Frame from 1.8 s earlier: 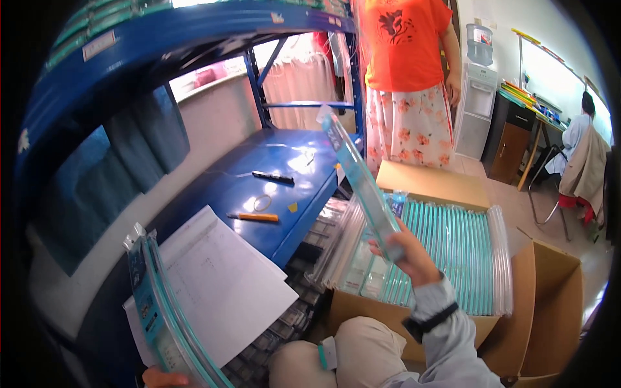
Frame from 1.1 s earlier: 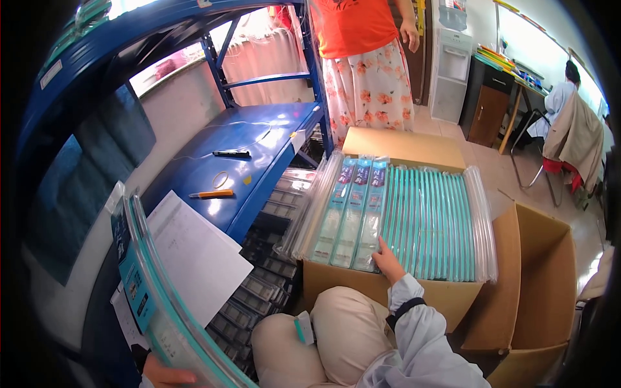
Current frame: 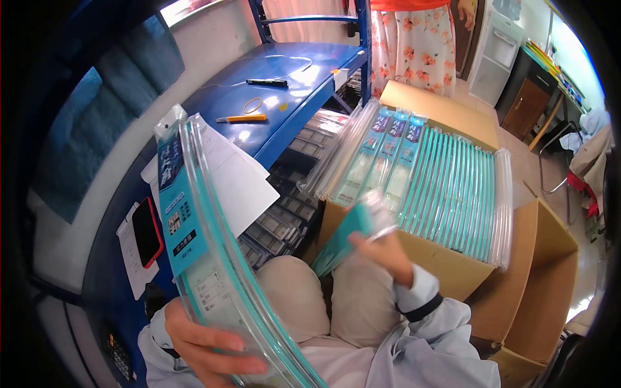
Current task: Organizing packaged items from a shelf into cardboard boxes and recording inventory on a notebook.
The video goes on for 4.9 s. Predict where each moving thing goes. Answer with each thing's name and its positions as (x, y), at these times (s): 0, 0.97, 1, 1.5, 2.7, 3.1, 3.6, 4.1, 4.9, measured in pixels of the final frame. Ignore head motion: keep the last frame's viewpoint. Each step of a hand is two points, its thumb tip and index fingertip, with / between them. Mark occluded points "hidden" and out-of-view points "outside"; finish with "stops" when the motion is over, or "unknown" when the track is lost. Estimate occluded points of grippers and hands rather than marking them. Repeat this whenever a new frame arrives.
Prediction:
long teal plastic package: (345, 239) (432, 190) (429, 191) (415, 174) stops
long teal plastic package: (221, 257) (235, 240) (239, 234) (234, 232) (396, 216) (445, 199) (428, 182) stops
long teal plastic package: (197, 260) (211, 243) (216, 238) (209, 235) (379, 215) (376, 183) (387, 195) (426, 193) (451, 188)
left hand: (240, 368)/outside (243, 355)/(254, 382) (246, 355)/(258, 383) (237, 350)/(249, 369) (378, 265)/(377, 247) (373, 247)/(365, 228) (381, 247)/(376, 230) (393, 266)/(391, 242) (236, 314)/(239, 291)
right hand: (351, 237)/(354, 206) (427, 185)/(441, 177) (420, 187)/(439, 176) (393, 208)/(409, 192) (396, 255)/(417, 220) (445, 224)/(455, 208) (429, 201)/(441, 186) (422, 234)/(434, 216) (459, 183)/(464, 169)

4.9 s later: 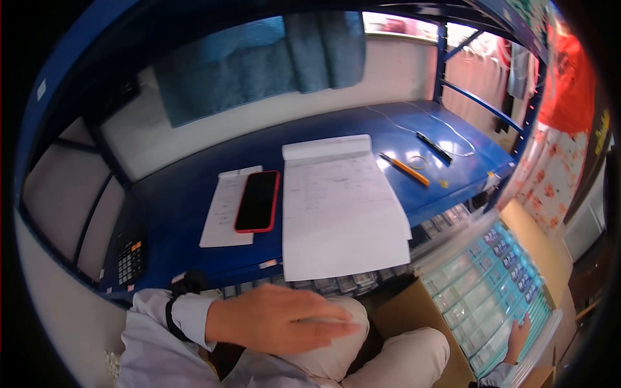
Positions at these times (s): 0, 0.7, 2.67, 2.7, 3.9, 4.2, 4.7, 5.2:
orange pen: (406, 170) (406, 170) (298, 235) (301, 234) (299, 206) (300, 210) (292, 206) (289, 211)
small white notepad: (226, 209) (226, 209) (240, 211) (242, 212) (255, 242) stops
left hand: (326, 341)/(353, 329) (221, 217)/(224, 187) (232, 243)/(232, 211) (233, 245)/(233, 213) (235, 281)/(240, 261) (231, 277)/(239, 263) (230, 276)/(235, 265) (228, 276)/(229, 271)
right hand: (515, 323)/(525, 313) (451, 186)/(453, 174) (284, 233)/(280, 224) (289, 232)/(282, 224) (247, 215)/(261, 232) (251, 220)/(268, 228) (247, 209)/(263, 228) (244, 208)/(260, 228)

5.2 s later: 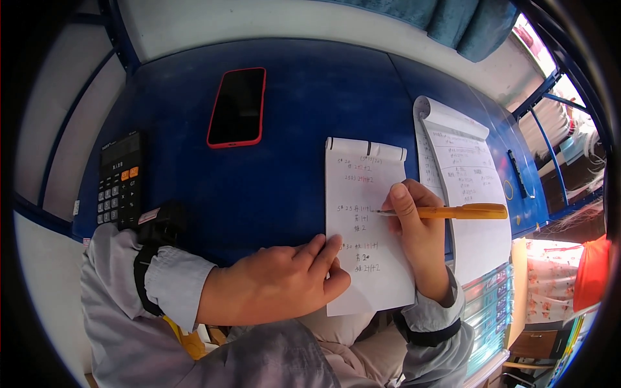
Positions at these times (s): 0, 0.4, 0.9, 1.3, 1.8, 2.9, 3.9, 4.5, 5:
orange pen: (442, 212) (447, 214) (453, 226) (452, 231) (449, 241) (444, 242) (444, 242) (448, 237) (449, 237)
small white notepad: (367, 226) (368, 226) (368, 216) stops
left hand: (320, 270)/(323, 263) (319, 280)/(344, 263) (324, 268)/(348, 248) stops
right hand: (391, 185)/(387, 210) (403, 184)/(391, 204) (398, 209)/(394, 225) (390, 217)/(405, 234) (399, 214)/(399, 230) (384, 223)/(406, 240) (383, 224)/(405, 241) (392, 220)/(410, 239) (391, 220)/(410, 239)

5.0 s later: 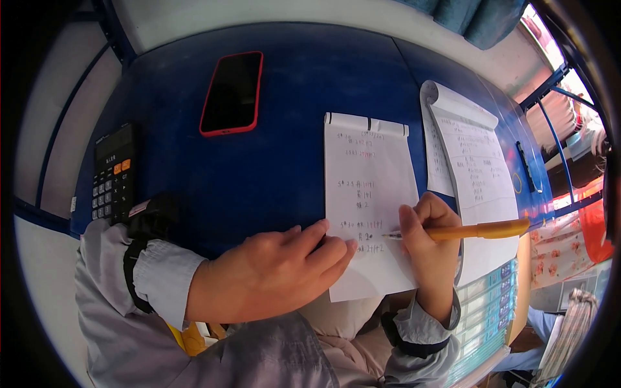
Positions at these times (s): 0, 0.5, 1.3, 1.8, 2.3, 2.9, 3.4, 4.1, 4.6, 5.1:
orange pen: (458, 232) (457, 232) (456, 233) (457, 233) (531, 373) (437, 308) (437, 301) (439, 303) (457, 309) (474, 314)
left hand: (318, 263)/(349, 243) (318, 263)/(348, 245) (319, 266)/(349, 244) (320, 266)/(351, 244) (319, 274)/(342, 209) (301, 259)/(346, 202) (307, 256)/(349, 201) (303, 251)/(350, 201) (304, 249)/(352, 201) (304, 268)/(334, 197)

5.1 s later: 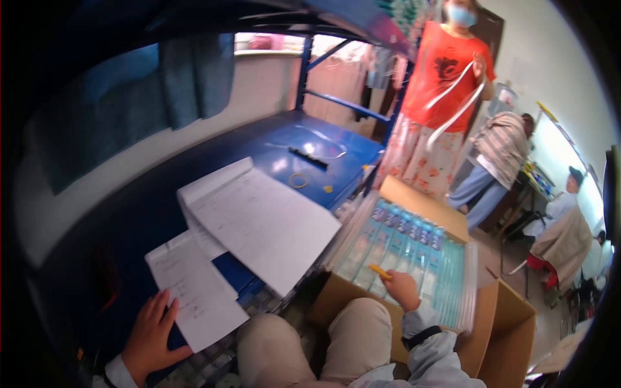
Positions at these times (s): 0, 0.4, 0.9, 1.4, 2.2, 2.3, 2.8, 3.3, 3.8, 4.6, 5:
orange pen: (383, 275) (509, 237) (547, 215) (393, 241) (212, 249) (213, 250) (216, 249) (217, 249) (223, 253) (199, 261) (203, 264)
left hand: (191, 357)/(169, 309) (183, 348)/(174, 303) (178, 346)/(173, 305) (194, 356)/(177, 308) (206, 360)/(192, 316) (206, 360)/(192, 316) (207, 358)/(193, 316) (206, 358)/(194, 316) (206, 356)/(196, 315) (191, 356)/(186, 316) (193, 358)/(185, 316)
right hand: (380, 277)/(384, 279) (483, 231)/(507, 199) (560, 200)/(570, 158) (401, 222)/(368, 250) (177, 272)/(192, 277) (179, 273)/(194, 277) (189, 275)/(204, 275) (189, 273)/(204, 274) (198, 276)/(207, 277) (169, 270)/(182, 275) (169, 268)/(172, 275)

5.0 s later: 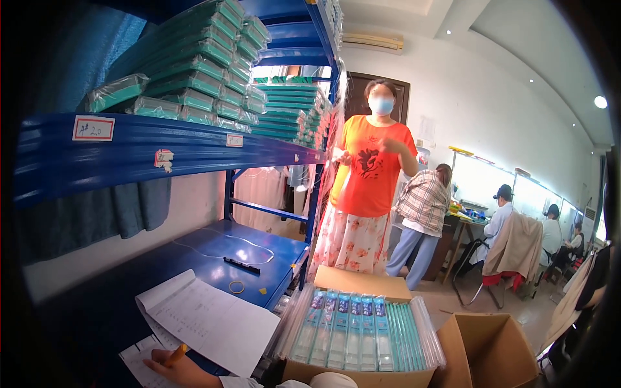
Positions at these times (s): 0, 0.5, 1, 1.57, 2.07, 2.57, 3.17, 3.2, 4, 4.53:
orange pen: (175, 357) (176, 357) (179, 356) (178, 357) (161, 355) (173, 358) (185, 360) stops
left hand: outside outside outside outside outside outside/(137, 363) outside/(161, 379) outside/(160, 379) unknown
right hand: (146, 359)/(148, 366) (148, 357)/(149, 362) (151, 357)/(151, 362) (150, 359)/(151, 363) (157, 356)/(154, 352) outside/(175, 351) (181, 350)/(171, 340) (181, 354)/(171, 345) stops

